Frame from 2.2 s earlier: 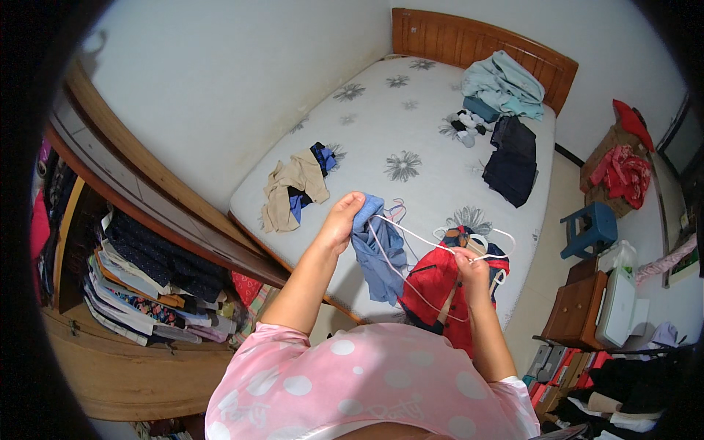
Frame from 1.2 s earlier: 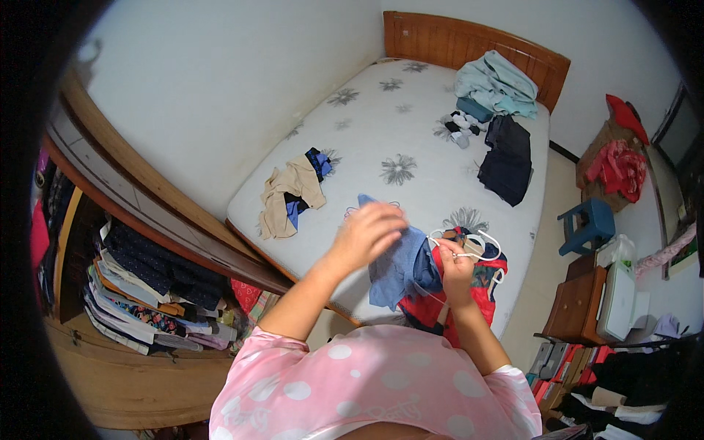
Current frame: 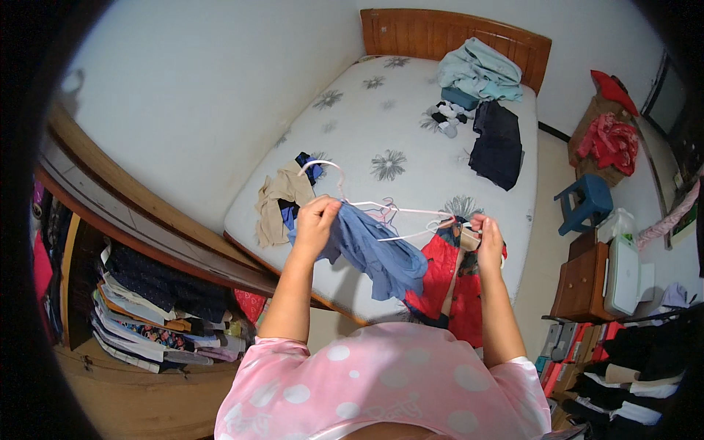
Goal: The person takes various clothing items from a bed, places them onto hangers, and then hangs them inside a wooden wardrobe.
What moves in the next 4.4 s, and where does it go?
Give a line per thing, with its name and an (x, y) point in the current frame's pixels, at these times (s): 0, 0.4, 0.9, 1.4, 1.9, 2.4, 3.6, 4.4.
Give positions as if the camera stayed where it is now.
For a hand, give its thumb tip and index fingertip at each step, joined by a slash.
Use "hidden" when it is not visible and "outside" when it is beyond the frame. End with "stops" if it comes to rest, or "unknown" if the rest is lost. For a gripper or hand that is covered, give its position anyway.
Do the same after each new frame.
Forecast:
blue T-shirt: (372, 249) (370, 246) (377, 249) (396, 246) (380, 248) (388, 247) (387, 248) (334, 290)
pale pink wire hanger: (374, 211) (368, 206) (362, 213) (358, 211) (342, 205) (371, 218) (400, 201) (328, 231)
left hand: (341, 203)/(337, 208) (349, 200)/(345, 208) (341, 206)/(337, 216) (337, 209)/(334, 216) (320, 207)/(325, 217) (355, 218)/(353, 220) (325, 225)/(321, 208) (271, 263)/(268, 260)
right hand: (486, 219)/(473, 218) (411, 252)/(406, 246) (422, 239)/(425, 238) (462, 224)/(455, 211) (458, 230)/(452, 233) (439, 235)/(427, 211) (453, 215)/(454, 209) (399, 244)/(402, 243)

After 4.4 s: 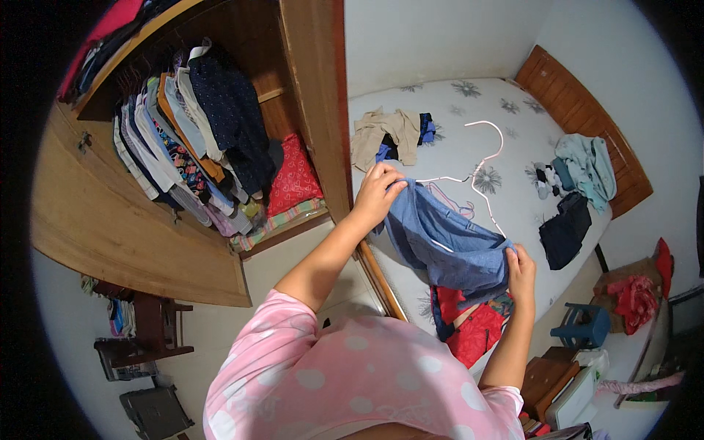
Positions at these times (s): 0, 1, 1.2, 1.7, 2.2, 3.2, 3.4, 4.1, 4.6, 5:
blue T-shirt: (442, 247) (507, 328) (505, 335) (488, 309) (477, 304) (488, 304) stops
pale pink wire hanger: (462, 198) (602, 296) (577, 310) (517, 302) (504, 289) (512, 276) stops
purple wire hanger: hidden (452, 230) (452, 230) (452, 230) (452, 230) (452, 230) (450, 227) (451, 223) (442, 209) (432, 204)
left hand: (405, 185)/(402, 180) (463, 285)/(466, 286) (464, 307)/(468, 312) (462, 290)/(465, 297) (443, 295)/(443, 298) (421, 243)/(422, 243) (421, 236)/(421, 237) (405, 217)/(404, 218) (408, 177)/(410, 186) (398, 175)/(396, 176)
right hand: (510, 250)/(509, 251) (580, 374)/(577, 367) (564, 370)/(557, 367) (526, 337)/(520, 336) (514, 313)/(510, 314) (463, 282)/(470, 276) (450, 275)/(456, 272) (461, 262)/(460, 264) (458, 254)/(456, 254) (451, 214)/(443, 217)

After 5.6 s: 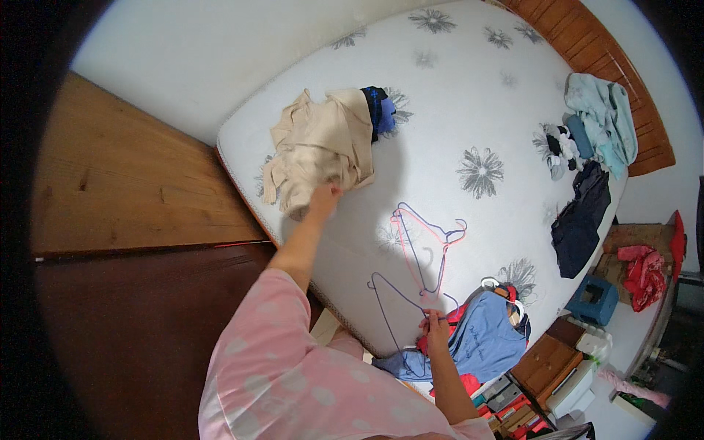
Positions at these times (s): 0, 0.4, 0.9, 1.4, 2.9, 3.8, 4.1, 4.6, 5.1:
purple wire hanger: (405, 313) (424, 322) (468, 347) (508, 342) (519, 373) (516, 368) (516, 376) (501, 374) (496, 396)
beige checked shirt: (321, 148) (348, 193) (392, 289) (464, 394) (468, 408) (469, 381) (477, 393) (439, 386) (429, 378)
left hand: (338, 194)/(337, 192) (386, 277)/(384, 274) (403, 333)/(411, 326) (463, 416)/(469, 413) (489, 413)/(496, 403) (462, 376)/(470, 365) (473, 402)/(480, 394) (434, 387)/(429, 380) (422, 372)/(426, 366)
right hand: (434, 311)/(425, 313) (453, 329)/(445, 326) (475, 365)/(469, 359) (501, 389)/(506, 376) (507, 410)/(510, 405) (518, 389)/(515, 391) (523, 389)/(519, 393) (508, 376)/(504, 374) (509, 400)/(510, 394)

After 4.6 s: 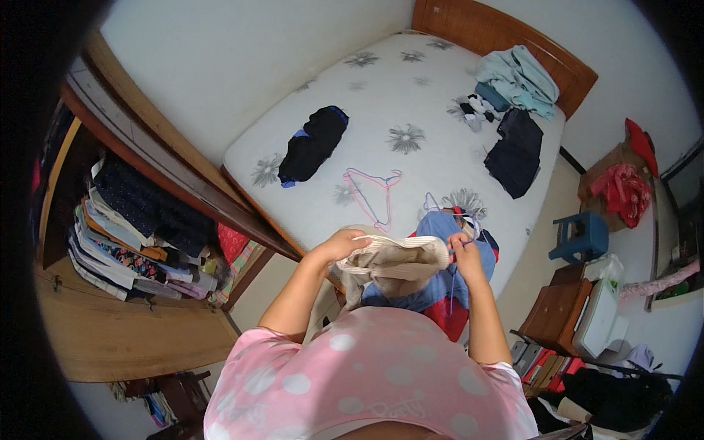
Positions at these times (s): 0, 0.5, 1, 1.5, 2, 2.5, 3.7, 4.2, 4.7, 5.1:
purple wire hanger: (451, 247) (450, 263) (408, 255) (436, 255) (448, 256) (448, 253) (397, 198) (386, 227) (397, 248) (387, 249)
beige checked shirt: (387, 264) (371, 250) (372, 244) (363, 243) (394, 262) (387, 266) (377, 239) (357, 247) (368, 290) (370, 307)
left hand: (371, 244)/(370, 249) (347, 214)/(355, 218) (355, 209)/(366, 211) (404, 252)/(415, 239) (398, 241)/(402, 228) (408, 253)/(410, 246) (363, 182)/(366, 180) (353, 198)/(362, 200) (367, 215)/(374, 218) (356, 221)/(362, 224)
right hand: (453, 239)/(449, 241) (466, 261)/(464, 255) (438, 258)/(433, 254) (418, 251)/(414, 239) (433, 251)/(426, 245) (430, 253)/(425, 244) (481, 261)/(485, 254) (394, 261)/(398, 252) (453, 347)/(457, 336) (447, 363)/(456, 343)

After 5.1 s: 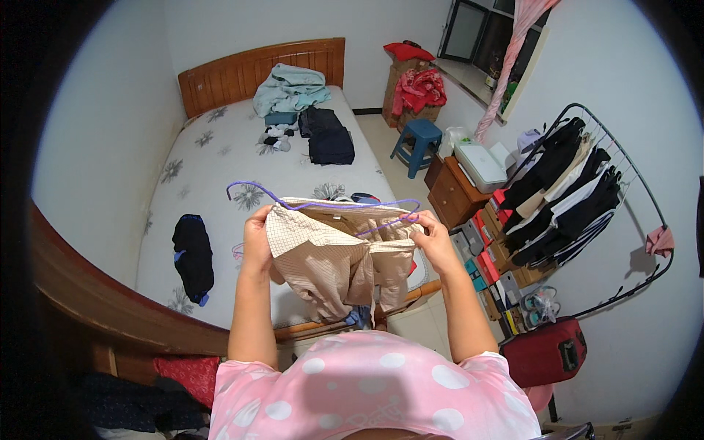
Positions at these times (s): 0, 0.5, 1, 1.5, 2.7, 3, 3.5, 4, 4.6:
purple wire hanger: (313, 209) (297, 224) (284, 234) (298, 223) (262, 226) (289, 224) (398, 153) (403, 190) (371, 194)
beige checked shirt: (341, 255) (323, 257) (310, 265) (312, 269) (308, 273) (311, 274) (380, 233) (397, 250) (364, 257)
left hand: (283, 212)/(288, 210) (273, 225)/(278, 223) (265, 233)/(269, 230) (273, 237)/(275, 228) (232, 247)/(232, 239) (253, 245)/(251, 238) (329, 262)/(329, 256) (355, 279)/(360, 280) (316, 274)/(314, 279)
right hand: (415, 237)/(404, 221) (408, 230)/(399, 211) (377, 234)/(367, 226) (357, 235)/(348, 219) (388, 224)/(390, 213) (385, 219)/(384, 218) (477, 191)/(474, 195) (473, 217)/(476, 225) (417, 218)/(421, 223)

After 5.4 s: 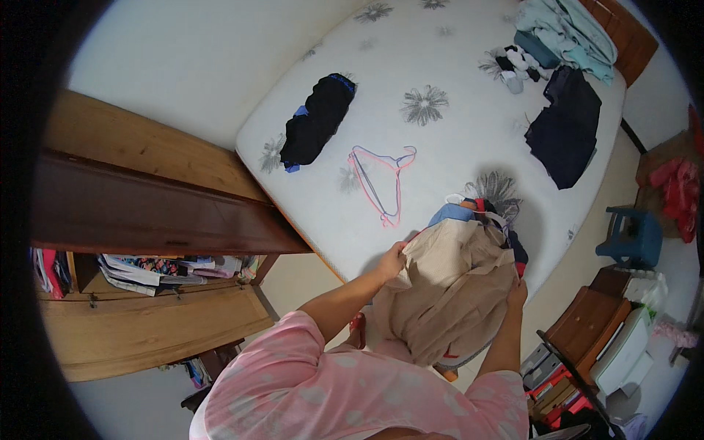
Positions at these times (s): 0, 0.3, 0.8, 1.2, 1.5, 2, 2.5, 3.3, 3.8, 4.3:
blue T-shirt: (451, 214) (451, 214) (451, 214) (449, 215) (406, 232) (257, 295) (175, 323) (190, 317) (200, 313) (166, 243)
pale pink wire hanger: (493, 220) (493, 220) (493, 220) (484, 221) (453, 229) (297, 284) (179, 321) (128, 297) (124, 261) (130, 207)
purple wire hanger: (497, 229) (490, 230) (490, 230) (483, 235) (446, 258) (294, 333) (190, 354) (135, 319) (128, 281) (117, 229)
beige checked shirt: (449, 286) (446, 288) (444, 289) (438, 288) (421, 303) (323, 348) (237, 374) (187, 336) (177, 300) (156, 258)
red and navy jacket: (500, 233) (501, 235) (494, 232) (491, 232) (466, 242) (318, 296) (201, 320) (166, 283) (160, 247) (149, 201)
left hand: (404, 258)/(407, 248) (402, 260)/(404, 250) (398, 267)/(400, 257) (394, 269)/(395, 261) (395, 284)/(394, 269) (316, 350)/(306, 316) (234, 374)/(215, 355) (186, 333)/(172, 318) (175, 299)/(168, 282) (145, 248)/(141, 231)
right hand: (515, 276)/(518, 278) (504, 259)/(525, 250) (494, 255)/(512, 252) (485, 259)/(506, 254) (459, 283)/(487, 270) (321, 360)/(349, 330) (226, 368)/(232, 344) (170, 320)/(169, 304) (165, 292)/(156, 266) (150, 237)/(149, 214)

